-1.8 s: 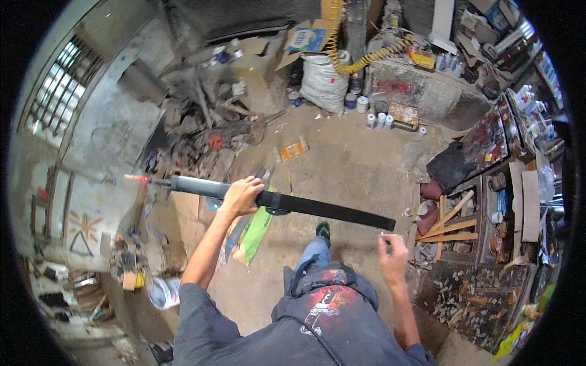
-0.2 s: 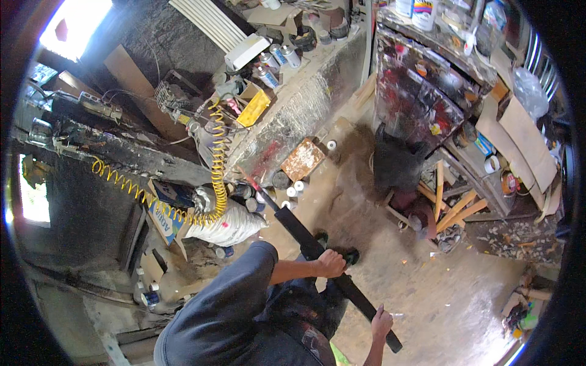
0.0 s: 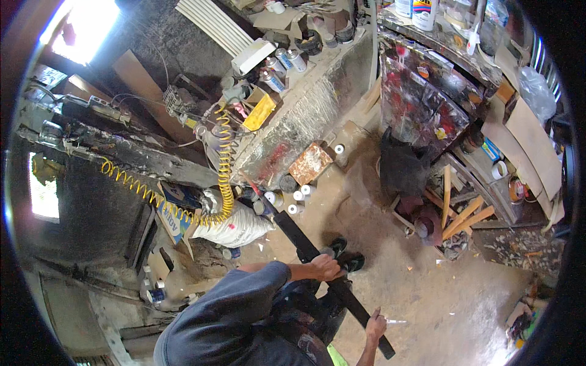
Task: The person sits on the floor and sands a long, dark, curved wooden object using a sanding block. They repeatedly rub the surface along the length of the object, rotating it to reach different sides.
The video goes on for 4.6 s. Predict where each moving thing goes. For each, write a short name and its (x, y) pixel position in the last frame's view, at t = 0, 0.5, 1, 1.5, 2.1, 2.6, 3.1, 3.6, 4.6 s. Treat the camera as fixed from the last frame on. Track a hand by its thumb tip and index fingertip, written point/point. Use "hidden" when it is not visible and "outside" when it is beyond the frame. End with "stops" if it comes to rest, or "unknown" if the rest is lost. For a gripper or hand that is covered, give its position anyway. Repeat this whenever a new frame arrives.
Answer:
long black curved wooden scabbard: (328, 272) (325, 276) (354, 247) (358, 248) (357, 249) (365, 247) (357, 256) (369, 268) (362, 244)
folded piece of maroon sandpaper: hidden hidden hidden hidden hidden hidden hidden (464, 250) (399, 258)
left hand: (340, 275)/(330, 271) (333, 268)/(331, 262) (360, 235)/(361, 231) (358, 233)/(360, 228) (335, 245)/(342, 243) (347, 245)/(357, 235) (342, 245)/(355, 237) (337, 250)/(350, 240) (398, 254)/(411, 245)
right hand: (378, 309)/(374, 320) (372, 289)/(372, 292) (399, 259)/(406, 261) (386, 231)/(389, 232) (405, 228)/(408, 226) (399, 248)/(404, 245) (447, 248)/(454, 248) (468, 249)/(465, 250) (395, 269)/(402, 270)

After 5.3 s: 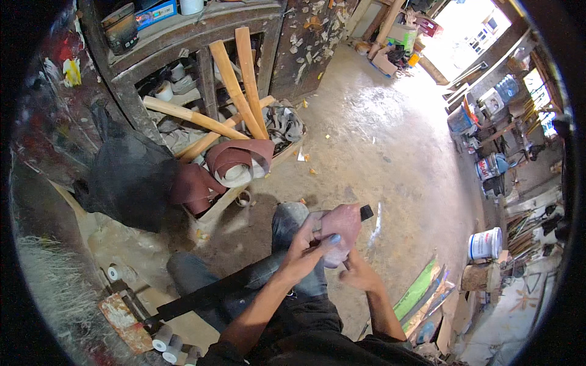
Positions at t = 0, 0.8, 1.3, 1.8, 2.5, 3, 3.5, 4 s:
long black curved wooden scabbard: (261, 272) (261, 272) (261, 272) (261, 272) (261, 272) (271, 271) (278, 250) (281, 244)
folded piece of maroon sandpaper: (339, 233) (375, 226) (382, 205) (348, 202) (336, 262) (330, 286) (330, 282) (317, 273)
left hand: (337, 241)/(330, 222) (381, 215)/(372, 194) (377, 217)/(364, 217) (357, 199)/(377, 191) (256, 265)/(251, 255) (261, 285)/(265, 283) (279, 251)/(281, 255) (276, 252)/(271, 238)
right hand: (334, 263)/(332, 237) (390, 222)/(387, 205) (399, 221)/(379, 201) (404, 222)/(399, 208) (349, 256)/(352, 245) (332, 283)/(321, 272) (333, 272)/(322, 271) (313, 262)/(311, 258)

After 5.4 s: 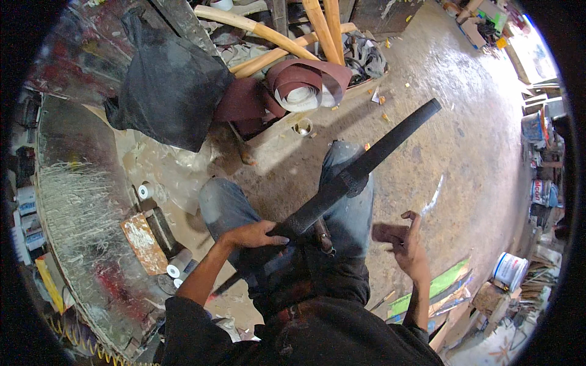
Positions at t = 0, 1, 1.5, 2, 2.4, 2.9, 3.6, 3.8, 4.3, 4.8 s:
long black curved wooden scabbard: (316, 207) (324, 230) (330, 242) (341, 233) (342, 233) (339, 235) (336, 233) (337, 235) (332, 233) (331, 240)
folded piece of maroon sandpaper: (390, 234) (363, 215) (343, 216) (346, 210) (347, 210) (341, 214) (344, 220) (345, 226) (333, 241) (332, 213)
left hand: (288, 249)/(286, 240) (290, 261)/(294, 263) (298, 266)/(297, 263) (317, 261)/(301, 257) (315, 259)/(306, 257) (311, 260)/(312, 261) (306, 261)/(306, 260) (300, 265)/(301, 260) (294, 268)/(300, 262) (294, 275)/(298, 268)
right hand: (389, 239)/(405, 212) (359, 244)/(363, 217) (359, 240)/(334, 222) (353, 244)/(339, 211) (355, 236)/(343, 214) (350, 237)/(336, 213) (347, 246)/(335, 234) (346, 249)/(342, 233) (336, 261)/(330, 244) (337, 239)/(329, 219)

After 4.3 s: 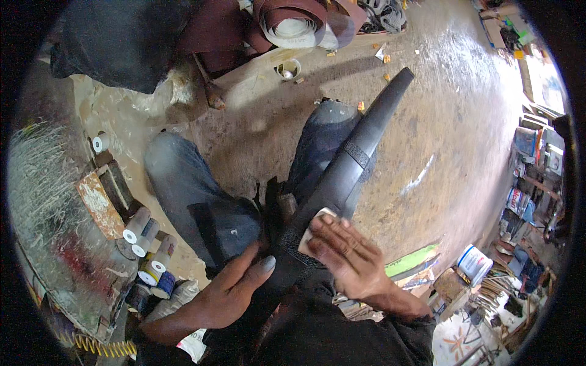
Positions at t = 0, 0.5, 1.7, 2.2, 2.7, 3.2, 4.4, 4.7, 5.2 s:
long black curved wooden scabbard: (314, 215) (311, 224) (313, 231) (311, 231) (318, 226) (319, 219) (311, 224) stops
folded piece of maroon sandpaper: (318, 232) (320, 194) (344, 180) (335, 181) (335, 193) (355, 166) (330, 180) (316, 189) (331, 172)
left hand: (263, 261)/(270, 247) (262, 269)/(268, 253) (279, 255)/(287, 255) (282, 253)/(300, 257) (280, 250)/(292, 242) (282, 251)/(299, 259) (276, 248)/(295, 255) (269, 244)/(288, 249) (277, 251)/(294, 261)
right hand: (318, 257)/(313, 237) (322, 230)/(315, 203) (350, 217)/(324, 191) (344, 217)/(318, 197) (341, 225)/(315, 207) (355, 211)/(335, 197) (339, 209)/(317, 191) (325, 219)/(301, 197) (336, 214)/(312, 195)

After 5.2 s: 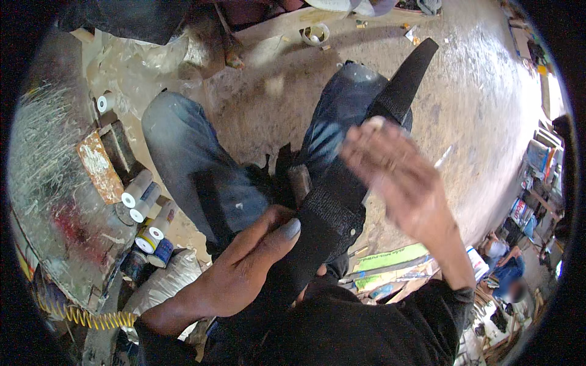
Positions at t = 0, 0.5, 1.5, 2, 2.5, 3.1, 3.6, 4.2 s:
long black curved wooden scabbard: (337, 197) (340, 192) (336, 182) (338, 172) (337, 141) (335, 158) (331, 177) (342, 212)
folded piece of maroon sandpaper: (368, 135) (379, 128) (378, 152) (471, 163) (399, 171) (466, 146) (378, 157) (358, 181)
left hand: (298, 223)/(314, 236) (291, 223)/(307, 230) (289, 211)/(315, 230) (301, 245)/(298, 238) (268, 250)/(250, 221) (282, 254)/(258, 210) (278, 255)/(270, 222) (304, 279)/(284, 242)
right hand: (368, 185)/(345, 159) (382, 169)/(359, 139) (391, 179)/(366, 157) (483, 159)/(480, 141) (402, 177)/(401, 156) (491, 167)/(477, 130) (388, 202)/(387, 166) (371, 221)/(342, 198)

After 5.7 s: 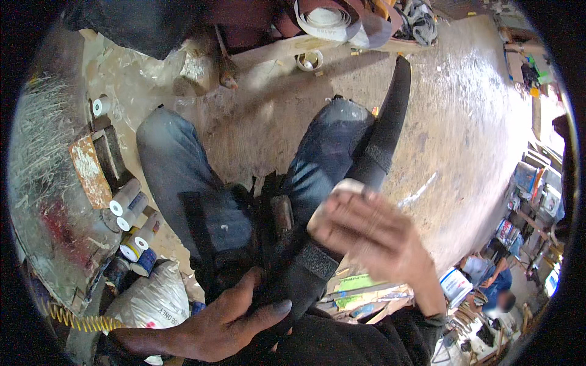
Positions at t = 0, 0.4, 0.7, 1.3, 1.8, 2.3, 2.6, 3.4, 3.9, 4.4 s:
long black curved wooden scabbard: (328, 242) (328, 234) (321, 226) (322, 240) (328, 240) (333, 234) (331, 240) (329, 236) (324, 238) (321, 229)
folded piece of maroon sandpaper: (337, 206) (361, 181) (342, 208) (343, 193) (342, 197) (368, 180) (350, 208) (347, 190) (325, 225) (346, 186)
left hand: (284, 306)/(286, 283) (284, 307)/(291, 286) (276, 292)/(281, 271) (286, 301)/(281, 264) (291, 294)/(291, 262) (293, 299)/(293, 280) (293, 299)/(293, 273) (289, 297)/(285, 267) (288, 296)/(293, 271) (283, 295)/(286, 264)
right hand: (350, 236)/(327, 217) (361, 220)/(342, 199) (353, 241)/(331, 221) (354, 231)/(331, 212) (352, 237)/(328, 211) (368, 230)/(345, 211) (370, 231)/(350, 210) (349, 225)/(340, 194) (331, 239)/(323, 216) (345, 221)/(346, 186)

